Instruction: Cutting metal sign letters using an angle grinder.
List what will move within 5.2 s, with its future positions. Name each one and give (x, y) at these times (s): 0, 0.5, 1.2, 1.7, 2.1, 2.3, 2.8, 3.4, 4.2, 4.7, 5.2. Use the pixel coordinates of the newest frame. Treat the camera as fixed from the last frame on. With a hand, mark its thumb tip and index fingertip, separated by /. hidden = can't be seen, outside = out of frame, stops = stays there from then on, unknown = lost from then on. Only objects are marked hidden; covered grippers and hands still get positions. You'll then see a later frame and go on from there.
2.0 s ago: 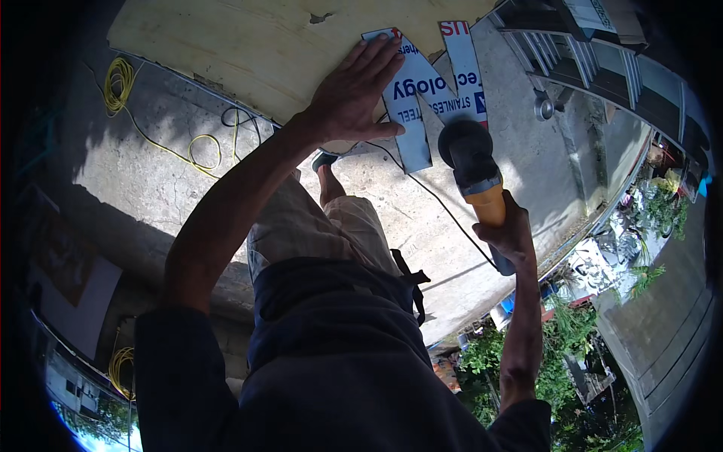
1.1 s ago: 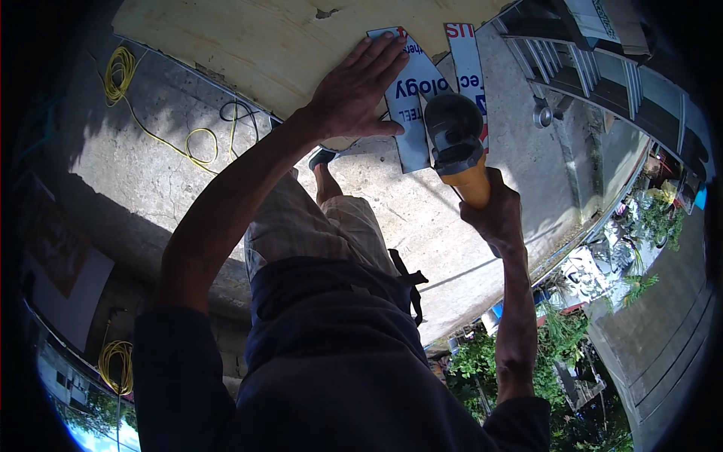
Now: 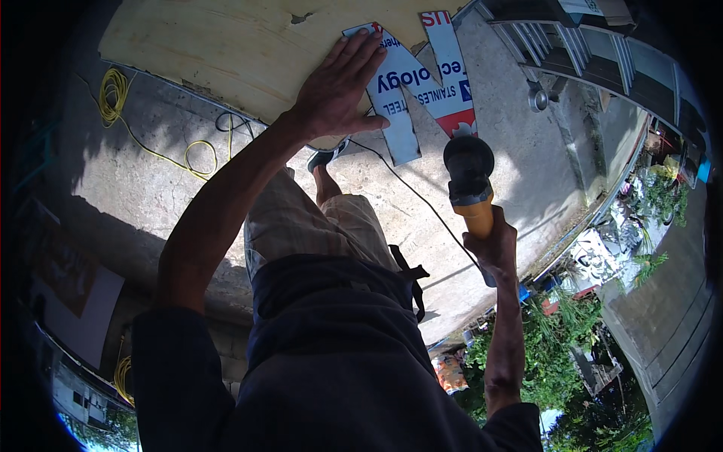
orange and black angle grinder: (474, 210) (468, 169) (468, 172) (471, 194) (485, 213) (493, 223) (493, 233) (490, 239) (485, 245) (474, 252) (479, 249)
metal letter N with printed film: (418, 82) (417, 83) (416, 82) (418, 84) (418, 83) (419, 82) (403, 49) (393, 46) (387, 46) (386, 46) (380, 48)
right hand: (469, 233)/(484, 213) (458, 200)/(473, 173) (459, 203)/(474, 176) (462, 221)/(477, 199) (471, 238)/(487, 218) (474, 247)/(489, 229) (467, 250)/(478, 235) (466, 255)/(478, 241) (464, 258)/(473, 244) (455, 264)/(464, 251) (460, 262)/(466, 250)

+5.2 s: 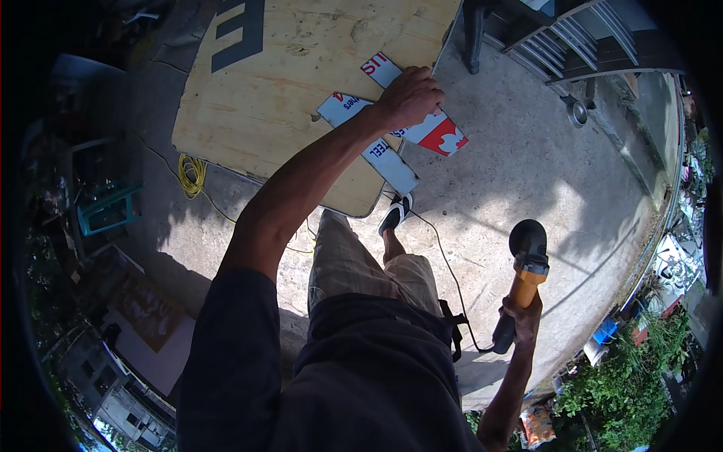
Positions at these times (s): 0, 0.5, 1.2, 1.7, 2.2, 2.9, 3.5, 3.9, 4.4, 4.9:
orange and black angle grinder: (525, 285) (524, 284) (501, 281) (490, 273) (483, 292) (460, 323) (459, 263) (465, 193) (462, 177) (459, 175)
metal letter N with printed film: (391, 120) (356, 127) (354, 128) (354, 120) (354, 110) (382, 137) (377, 138) (384, 139) stops
left hand: (439, 112)/(439, 100) (394, 92)/(387, 89) (315, 119)/(325, 116) (315, 117)/(322, 119) (320, 81)/(320, 90) (424, 142)/(421, 142) (363, 167)/(379, 116) (384, 175)/(391, 122) unknown
right hand: (506, 301)/(514, 288) (507, 299)/(513, 287) (479, 290)/(487, 283) (464, 284)/(474, 277) (456, 302)/(466, 293) (436, 328)/(441, 323) (431, 271)/(447, 261) (439, 202)/(455, 198) (437, 185)/(452, 182) (433, 182)/(447, 180)

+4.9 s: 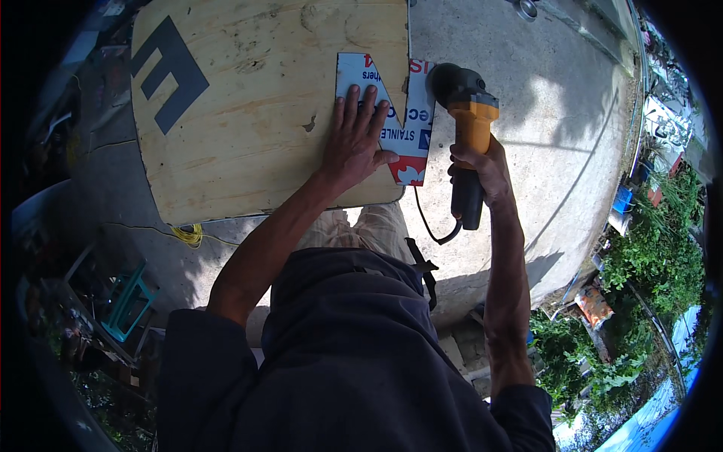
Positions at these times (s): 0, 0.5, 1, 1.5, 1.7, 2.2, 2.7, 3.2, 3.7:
orange and black angle grinder: (472, 131) (473, 132) (464, 147) (460, 166) (458, 174) (453, 192) (450, 211) (445, 229) (444, 246)
right hand: (455, 148)/(460, 137) (457, 147)/(460, 138) (449, 165)/(454, 153) (444, 186)/(449, 170) unknown

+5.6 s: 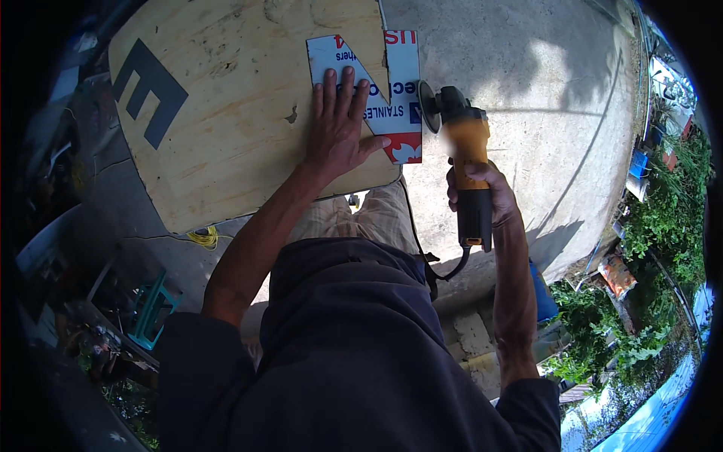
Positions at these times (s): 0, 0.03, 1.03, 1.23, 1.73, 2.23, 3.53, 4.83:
orange and black angle grinder: (468, 151) (468, 156) (466, 224) (479, 226) (495, 223) (511, 210) (549, 181) (518, 230)
metal letter N with printed film: (367, 99) (367, 100) (370, 100) (369, 100) (365, 103) (368, 101) (352, 100) (344, 94)
left hand: (392, 141)/(365, 80) (391, 141)/(364, 80) (388, 136)/(364, 79) (398, 141)/(392, 89) (423, 116)/(418, 111) (356, 119)/(317, 88) (385, 151)/(405, 160) (341, 52)/(358, 30)
right hand: (470, 167)/(454, 157) (470, 172)/(453, 162) (463, 243)/(454, 231) (475, 245)/(468, 233) (490, 240)/(483, 230) (505, 227)/(498, 216) (544, 193)/(537, 183) (513, 242)/(508, 230)

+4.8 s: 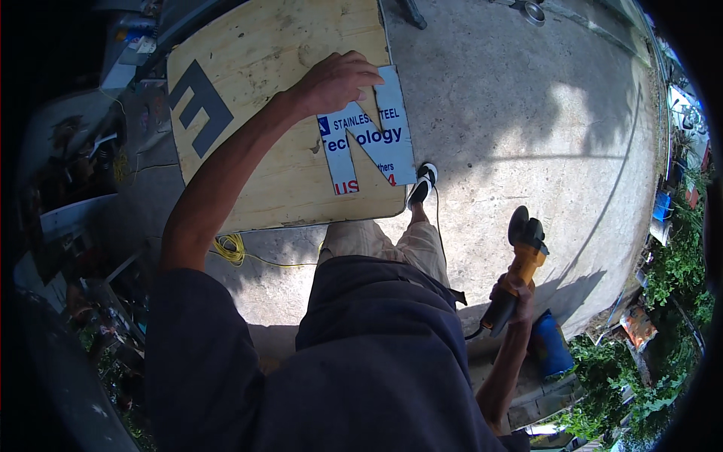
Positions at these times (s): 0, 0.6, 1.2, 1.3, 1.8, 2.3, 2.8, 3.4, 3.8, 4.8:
orange and black angle grinder: (521, 267) (515, 270) (516, 264) (516, 264) (518, 259) (492, 194) (462, 129) (458, 130) (454, 142) (454, 179)
metal letter N with printed film: (361, 132) (363, 136) (372, 141) stops
left hand: (361, 95)/(375, 77) (403, 137)/(402, 127) (422, 152)/(421, 136) (419, 159)/(428, 138) (413, 165)/(425, 111) (385, 166)/(376, 112) (391, 166)/(376, 113) stops
right hand: (514, 278)/(511, 268) (505, 283)/(503, 271) (507, 277)/(503, 267) (507, 277)/(503, 267) (509, 272)/(506, 263) (471, 210)/(480, 196) (446, 144)/(456, 136) (441, 144)/(450, 137) (438, 160)/(447, 150) (437, 197)/(447, 185)

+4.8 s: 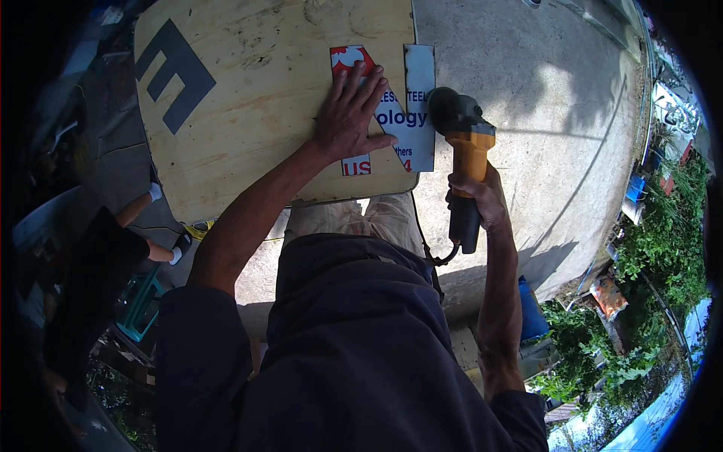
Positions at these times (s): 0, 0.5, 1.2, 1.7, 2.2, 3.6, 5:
orange and black angle grinder: (469, 159) (465, 183) (461, 217) (485, 199) (488, 111) (469, 202) (574, 196)
right hand: (453, 178)/(458, 164) (449, 200)/(455, 186) (446, 234)/(451, 218) (477, 215)/(472, 203) (488, 122)/(471, 116) (468, 221)/(456, 207) (572, 198)/(561, 182)

